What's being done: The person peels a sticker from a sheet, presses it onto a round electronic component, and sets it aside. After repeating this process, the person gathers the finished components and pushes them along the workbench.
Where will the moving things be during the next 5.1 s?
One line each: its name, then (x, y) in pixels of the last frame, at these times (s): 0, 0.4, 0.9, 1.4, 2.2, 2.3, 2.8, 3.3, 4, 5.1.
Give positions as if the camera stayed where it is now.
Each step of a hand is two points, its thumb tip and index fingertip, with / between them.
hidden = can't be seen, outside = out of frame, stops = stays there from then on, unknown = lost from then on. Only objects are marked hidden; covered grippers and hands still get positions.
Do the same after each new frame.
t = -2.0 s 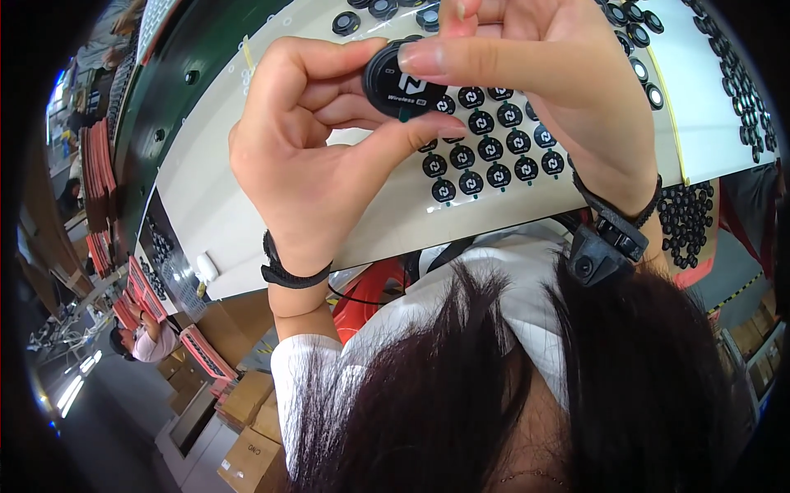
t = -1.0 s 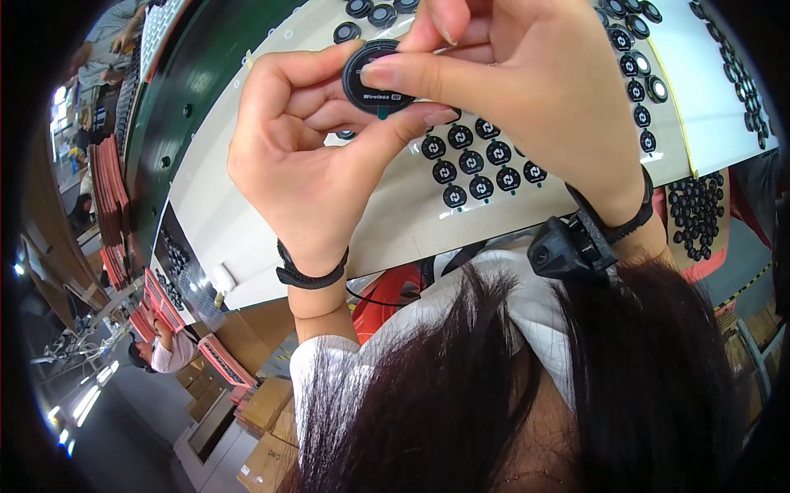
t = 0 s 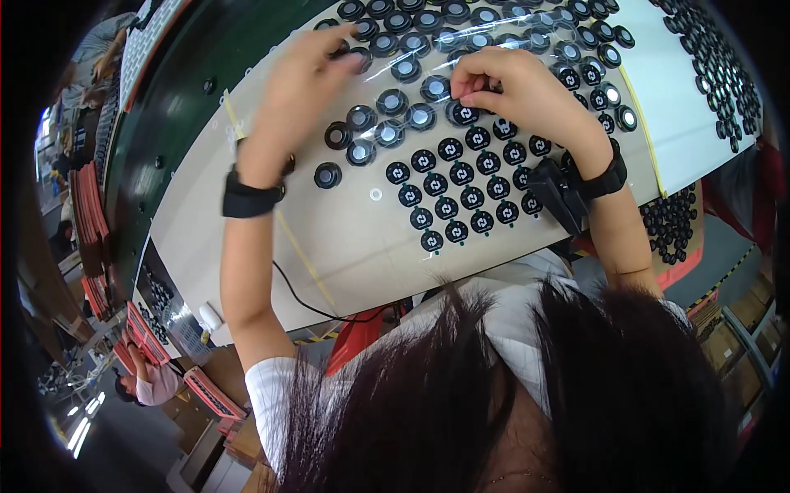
round black component: (283, 162) (283, 162) (282, 168) (299, 138) (361, 177) (355, 183) (348, 171) (335, 181) (321, 161) (184, 127)
round black logo sticker: (463, 112) (474, 136) (481, 106) (441, 101) (370, 229) (357, 261) (351, 239) (339, 179) (325, 161) (184, 127)
clear plastic backing sheet: (457, 71) (470, 76) (436, 78) (436, 78) hidden hidden hidden hidden hidden (476, 51)
left hand: (349, 62)/(353, 32) (414, 101)/(445, 77) (288, 145)/(267, 136) (311, 143)/(294, 101) (386, 180)/(329, 138) (383, 179)/(326, 138) (374, 161)/(312, 124) (370, 156)/(310, 120) (370, 145)/(295, 120) (423, 79)/(450, 59)
right hand: (471, 97)/(465, 88) (479, 113)/(483, 110) (482, 92)/(485, 86) (460, 86)/(477, 67) (384, 130)/(426, 93) (386, 152)/(429, 106) (369, 142)/(437, 114) (350, 141)/(426, 130) (354, 146)/(404, 135) (491, 83)/(488, 76)

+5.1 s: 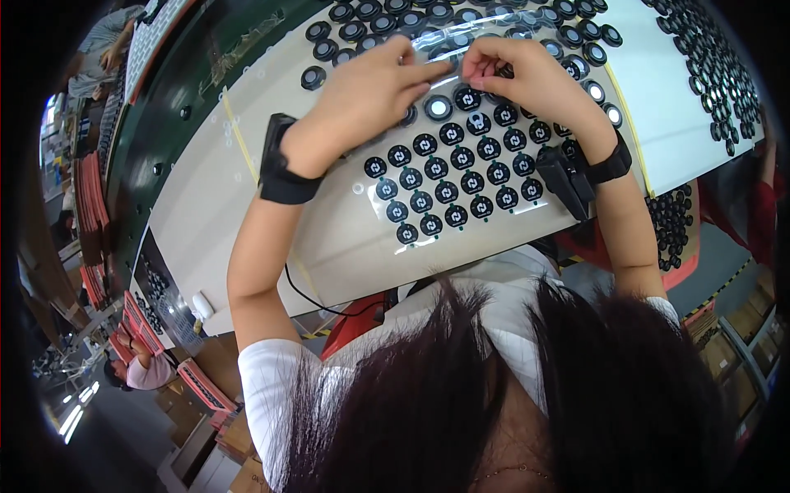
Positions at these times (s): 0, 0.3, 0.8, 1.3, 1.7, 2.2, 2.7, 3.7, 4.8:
round black component: (308, 175) (308, 175) (308, 175) (329, 159) (375, 159) (376, 155) (370, 139) (231, 60) hidden
round black logo sticker: (467, 97) (468, 96) (485, 69) (481, 80) (393, 164) (384, 156) (373, 135) hidden hidden
clear plastic backing sheet: (463, 52) (455, 54) (422, 69) stops
left hand: (410, 77)/(436, 59) (421, 88)/(440, 67) (321, 134)/(314, 104) (346, 176)/(332, 142) (398, 183)/(363, 115) (392, 175)/(358, 114) (378, 146)/(333, 86) (240, 61)/(239, 43) (279, 155)/(253, 146)
right hand: (476, 82)/(473, 75) (476, 86)/(468, 75) (496, 72)/(497, 54) (483, 73)/(502, 47) (410, 138)/(434, 84) (396, 131)/(428, 83) (385, 148)/(438, 113) (524, 67)/(515, 53) (535, 82)/(534, 66)

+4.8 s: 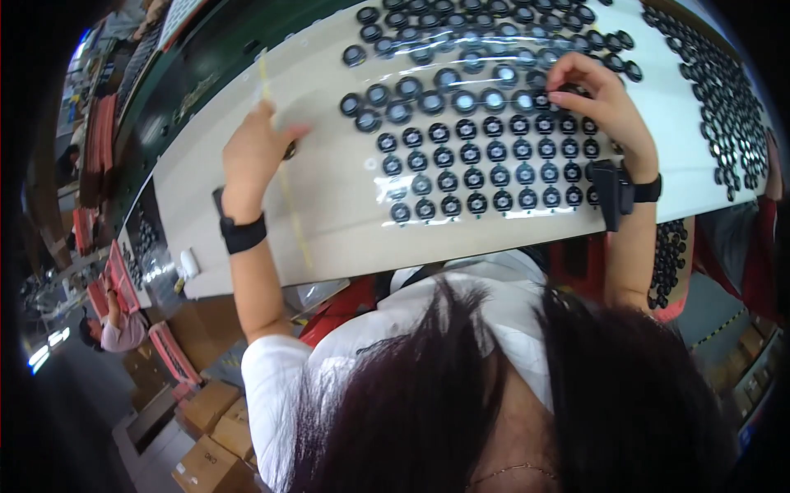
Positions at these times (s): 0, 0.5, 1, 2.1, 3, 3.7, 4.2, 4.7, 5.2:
round black component: (289, 149) (283, 147) hidden (485, 78) (516, 83) (503, 83) (507, 86) (524, 102) (538, 134)
round black logo sticker: (543, 100) (537, 99) (539, 100) (520, 85) (501, 82) (480, 81) (476, 82) (487, 99) (507, 134)
clear plastic backing sheet: (475, 68) (475, 68) (476, 60) hidden hidden hidden hidden hidden (507, 68)
left hand: (300, 125)/(276, 111) (294, 139)/(274, 140) (470, 83)/(480, 62) (449, 101)/(441, 27) (475, 99)/(457, 32) (489, 115)/(462, 46) (481, 112)/(458, 48) (481, 128)/(460, 61) (508, 165)/(505, 84)
right hand: (555, 98)/(556, 85) (541, 91)/(541, 81) (537, 96)/(543, 88) (553, 90)/(601, 64) (536, 76)/(582, 62) (489, 94)/(549, 88) (484, 110)/(511, 80) (517, 129)/(489, 88) (584, 116)/(500, 88)

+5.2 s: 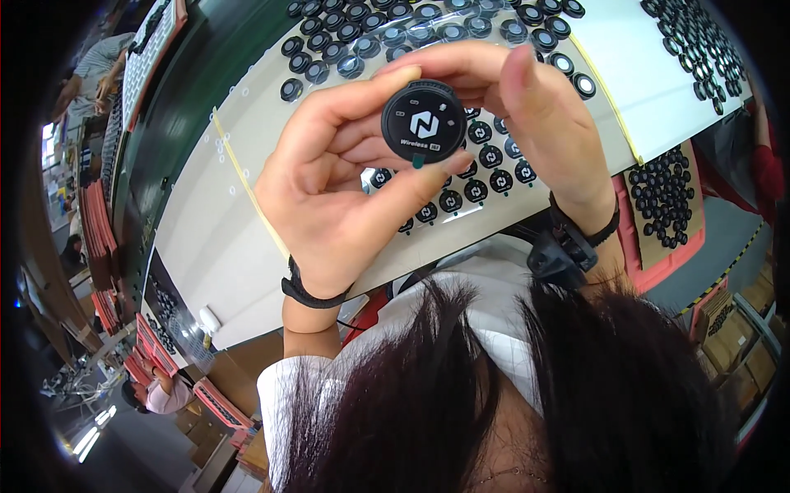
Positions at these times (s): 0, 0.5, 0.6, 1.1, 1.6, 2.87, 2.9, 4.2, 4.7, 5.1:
round black component: (422, 121) (313, 44) (236, 45) hidden hidden hidden hidden hidden hidden hidden
round black component: hidden hidden hidden hidden hidden (480, 82) (481, 82) (434, 114) (210, 91) (208, 96)
round black logo sticker: (423, 124) (307, 46) (236, 45) hidden hidden hidden hidden hidden hidden hidden
round black logo sticker: hidden hidden (516, 63) (511, 67) (502, 101) (487, 86) (488, 86) (430, 118) hidden hidden
clear plastic backing sheet: (413, 44) (413, 44) (413, 44) (413, 44) (446, 39) (404, 62) (404, 62) (404, 62) (404, 62) (439, 53)
left hand: (438, 155)/(401, 74) (327, 70)/(314, 23) (246, 53)/(235, 35) (298, 38)/(300, 18) (456, 71)/(470, 37) (469, 114)/(466, 47) (468, 114)/(464, 46) (395, 132)/(413, 74) (215, 88)/(212, 71) (459, 62)/(476, 34)
right hand: (484, 75)/(398, 80) (493, 66)/(456, 59) (527, 52)/(514, 37) (521, 53)/(513, 44) (508, 81)/(501, 64) (512, 76)/(531, 26) (510, 76)/(530, 26) (444, 103)/outside (508, 51)/(493, 32) (525, 58)/(515, 47)

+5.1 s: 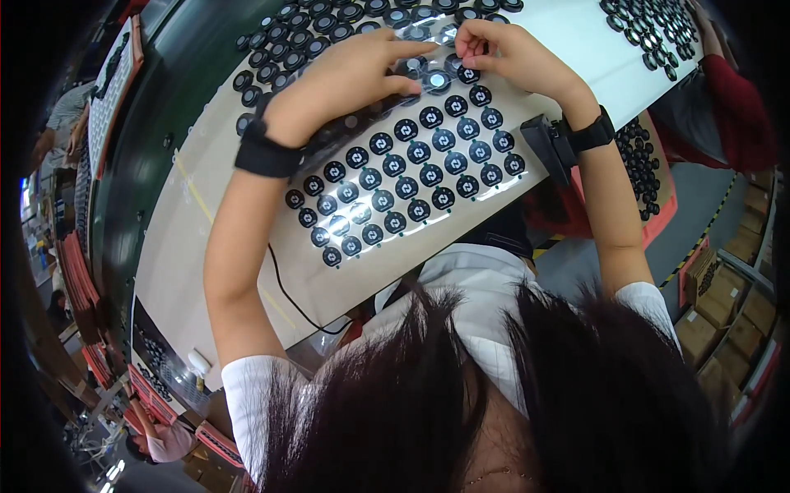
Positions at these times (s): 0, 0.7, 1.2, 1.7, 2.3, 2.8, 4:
round black component: hidden hidden (403, 91) (371, 132) (365, 127) (359, 129) (342, 113)
round black logo sticker: (468, 73) (569, 29) (469, 66) (380, 133) (370, 134) (361, 128) (343, 114)
clear plastic backing sheet: (383, 71) (341, 89) stops
left hand: (404, 76)/(418, 46) (538, 94)/(532, 64) (422, 107)/(413, 65) (390, 150)/(354, 96) (378, 145)/(339, 98) (370, 140)/(332, 97) (339, 129)/(331, 86)
right hand: (469, 63)/(458, 53) (590, 42)/(602, 33) (504, 44)/(533, 19) (399, 99)/(425, 56) (381, 102)/(421, 63) (367, 114)/(415, 86) (388, 115)/(367, 118)

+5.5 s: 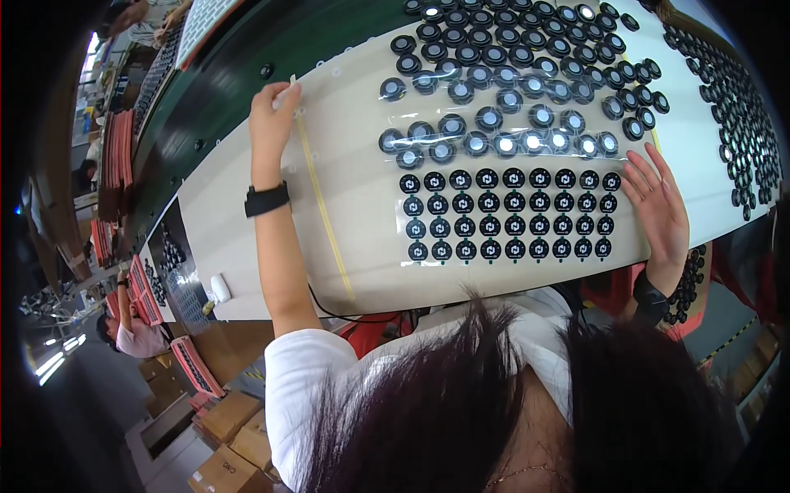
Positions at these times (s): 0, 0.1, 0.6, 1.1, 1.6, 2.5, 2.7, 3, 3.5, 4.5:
clear plastic backing sheet: (500, 113) (500, 113) (500, 113) (485, 289) (494, 259) (496, 251) (496, 248) (495, 246) (502, 251) (507, 236)
sheet of round black stickers: (512, 216) (512, 216) (500, 224) (491, 232) (496, 233) (497, 235) (496, 232) (494, 238) (498, 239) (500, 235)
left hand: (293, 84)/(281, 89) (311, 103)/(310, 113) (392, 189)/(396, 174) (394, 281)/(406, 265) (416, 294)/(416, 280) (419, 268)/(414, 269) (418, 262)/(414, 262) (433, 294)/(424, 282) (427, 280)/(413, 284) (423, 277)/(412, 282)
right hand: (667, 179)/(643, 146) (668, 176)/(642, 144) (624, 219)/(610, 185) (585, 284)/(579, 271) (584, 261)/(578, 253) (579, 257)/(574, 245) (579, 254)/(576, 242) (579, 262)/(575, 250) (586, 268)/(582, 258) (580, 274)/(576, 263)

